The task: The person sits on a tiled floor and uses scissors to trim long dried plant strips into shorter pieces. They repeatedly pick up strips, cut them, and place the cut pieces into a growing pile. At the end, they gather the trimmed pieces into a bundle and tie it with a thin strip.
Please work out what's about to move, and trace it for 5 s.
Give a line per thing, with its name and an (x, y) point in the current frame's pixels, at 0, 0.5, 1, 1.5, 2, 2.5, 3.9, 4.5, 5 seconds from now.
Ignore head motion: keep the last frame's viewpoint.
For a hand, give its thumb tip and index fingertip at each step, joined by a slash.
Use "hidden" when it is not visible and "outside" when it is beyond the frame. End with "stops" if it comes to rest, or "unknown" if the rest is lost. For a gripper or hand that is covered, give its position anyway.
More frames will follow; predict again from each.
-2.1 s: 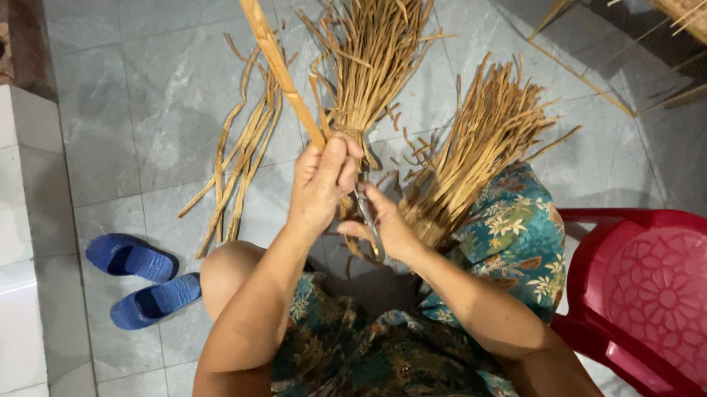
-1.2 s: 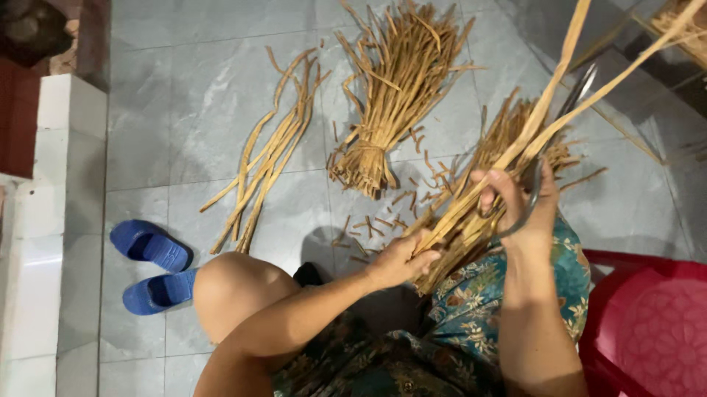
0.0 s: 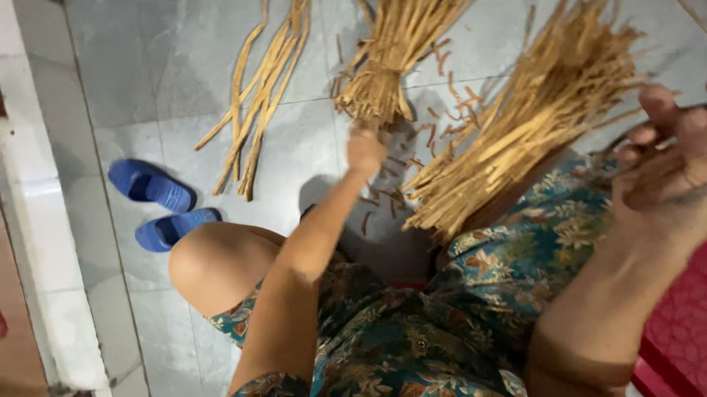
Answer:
metal scissors: (676, 160) (625, 145) (607, 118) (623, 94) (595, 95) (444, 131) (385, 222) (401, 209) (468, 162)
small bunch of dried plant strips: (245, 88) (227, 78) (247, 80) (251, 89) (241, 102) (331, 120) (189, 181) (216, 157) (228, 202)
left hand: (386, 137)/(376, 122) (248, 130)/(226, 132) (264, 141)/(254, 147) (257, 118)/(258, 122) (264, 77)/(268, 74) (358, 57)/(365, 21) outside outside (346, 69)/(383, 61)
right hand: (690, 126)/(691, 119) (644, 136)/(633, 135) (601, 106)/(613, 90) (584, 91)/(601, 70) (550, 105)/(568, 77) (409, 155)/(425, 121) (402, 231)/(390, 209) (407, 222)/(407, 215) (441, 200)/(452, 143)

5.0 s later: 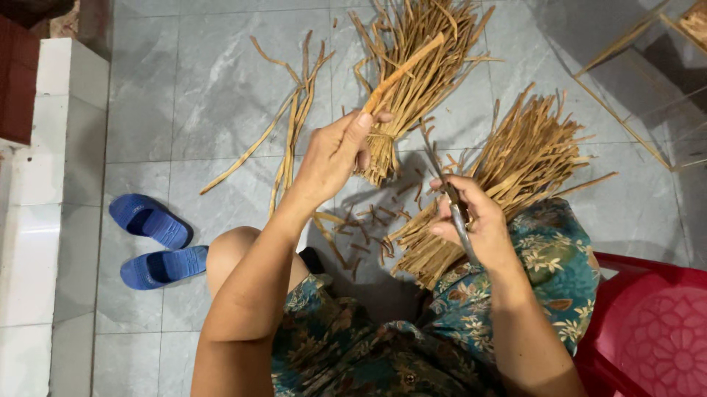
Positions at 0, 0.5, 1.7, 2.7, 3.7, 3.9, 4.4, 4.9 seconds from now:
metal scissors: (451, 198) (438, 191) (451, 198) (379, 205) (636, 187) (655, 193) (639, 231) (601, 209)
small bunch of dried plant strips: (359, 121) (378, 143) (391, 170) (375, 151) (497, 178) (475, 199) hidden hidden
left hand: (365, 118)/(388, 118) (389, 146)/(387, 144) (402, 174)/(412, 181) (373, 143)/(385, 138) (419, 244)/(413, 234) (430, 253)/(425, 235) (442, 260)/(428, 243) (319, 189)/(310, 178)
right hand: (430, 230)/(437, 184) (421, 225)/(435, 179) (425, 216)/(438, 179) (367, 211)/(364, 190) (634, 147)/(655, 149) (650, 161)/(678, 164) (674, 218)/(653, 211) (623, 188)/(604, 191)

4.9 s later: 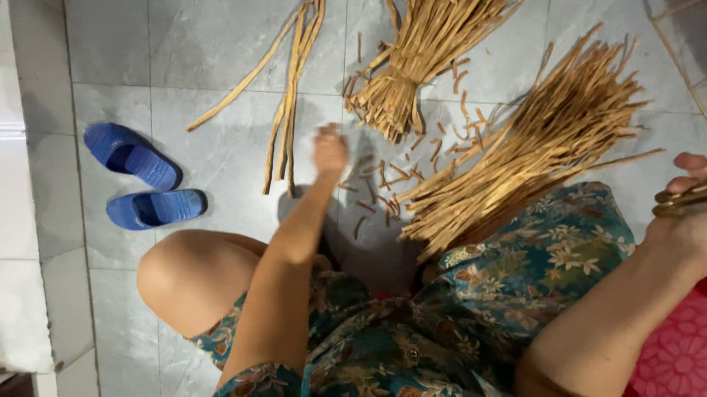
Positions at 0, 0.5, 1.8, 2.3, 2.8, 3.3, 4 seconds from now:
metal scissors: (683, 201) (688, 171) (508, 155) (447, 169) (397, 229) (398, 257) (408, 265)
small bunch of dried plant strips: (291, 94) (302, 78) (424, 90) (408, 123) (363, 120) (330, 129) (308, 140)
left hand: (343, 134)/(334, 120) (302, 149)/(296, 147) (440, 124)/(459, 98) (404, 111)/(423, 88) (362, 11)/(366, 10) outside outside
right hand: outside/(696, 179) (692, 129)/outside (464, 175)/(491, 151) (422, 199)/(453, 168) (399, 256)/(399, 237) (408, 276)/(401, 260) (416, 271)/(408, 266)

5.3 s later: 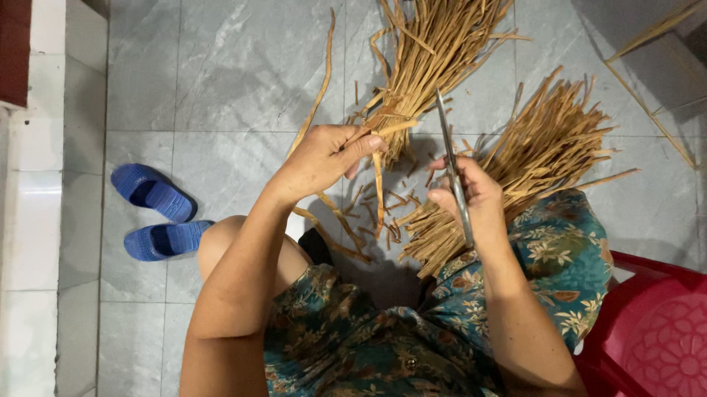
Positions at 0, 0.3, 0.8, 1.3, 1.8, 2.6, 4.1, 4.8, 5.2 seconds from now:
metal scissors: (453, 176) (420, 179) (428, 182) (445, 156) (405, 171) (503, 167) (662, 177) (615, 150) (602, 145)
small bunch of dried plant strips: (353, 141) (356, 147) (355, 145) (363, 146) (327, 158) (486, 143) (492, 169) hidden hidden
left hand: (379, 142)/(384, 152) (378, 151)/(373, 157) (380, 146)/(369, 159) (377, 153)/(369, 166) (342, 108)/(363, 135) (454, 197)/(459, 156) (456, 211)/(464, 197) (317, 146)/(321, 153) (278, 188)/(272, 183)
right hand: (428, 194)/(436, 167) (401, 209)/(418, 165) (404, 192)/(414, 163) (411, 179)/(420, 156) (383, 189)/(396, 162) (470, 145)/(488, 128) (701, 155)/(687, 152) (638, 121)/(623, 115) (620, 112)/(615, 110)

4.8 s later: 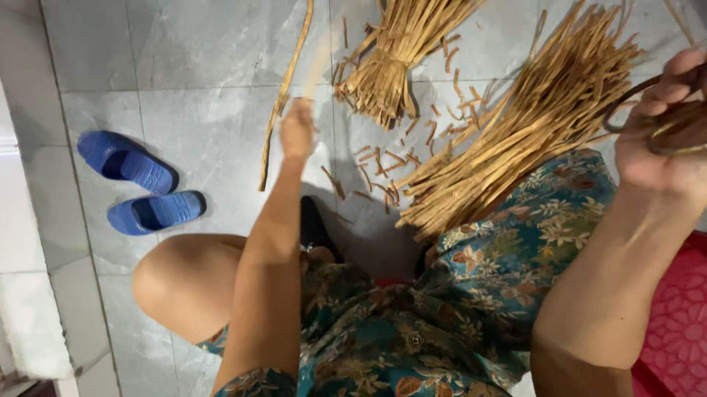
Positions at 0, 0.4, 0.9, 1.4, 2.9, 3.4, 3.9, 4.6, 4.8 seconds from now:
metal scissors: (668, 119) (654, 113) (633, 70) (462, 126) (482, 137) (467, 147) (496, 140) (440, 154) (392, 147)
pair of long dried plant strips: (282, 94) (274, 71) (272, 7) (387, 68) (347, 112) (398, 161) (437, 190) hidden hidden
left hand: (305, 105)/(311, 113) (268, 153)/(260, 148) (313, 38)/(319, 32) (394, 42)/(409, 29) (356, 79)/(375, 66) (393, 123)/(411, 116) (399, 147)/(413, 138) (354, 110)/(366, 116) (376, 106)/(389, 114)
right hand: outside/(689, 73) (686, 70)/(680, 66) (589, 71)/(607, 51) (431, 132)/(450, 107) (448, 169)/(471, 116) (435, 177)/(450, 135) (462, 169)/(479, 118) (403, 159)/(425, 115) (358, 171)/(376, 130)

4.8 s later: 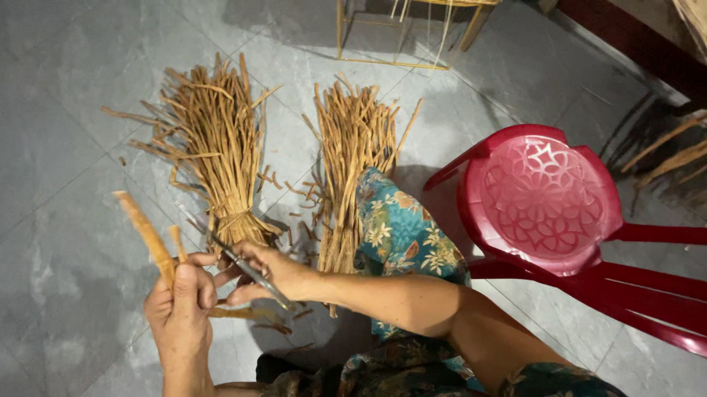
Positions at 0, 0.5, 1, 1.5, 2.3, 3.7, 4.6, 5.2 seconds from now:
metal scissors: (245, 267) (255, 255) (336, 170) (411, 156) (478, 174) (532, 185) (542, 227) (542, 227)
pair of long dried plant strips: (175, 276) (221, 240) (304, 186) (316, 186) hidden hidden hidden hidden
left hand: (183, 267)/(205, 259) (193, 254)/(176, 230) (321, 261)/(319, 254) (324, 225)/(324, 220) (349, 269)/(328, 241) (369, 262)/(329, 235) (343, 229)/(319, 227) (351, 225)/(351, 216)
right hand: (232, 303)/(227, 266) (237, 277)/(235, 256) (302, 172)/(311, 145) (396, 121)/(395, 116) (455, 172)/(468, 164) (538, 208)/(545, 187) (388, 211)/(375, 212) (363, 217)/(351, 226)

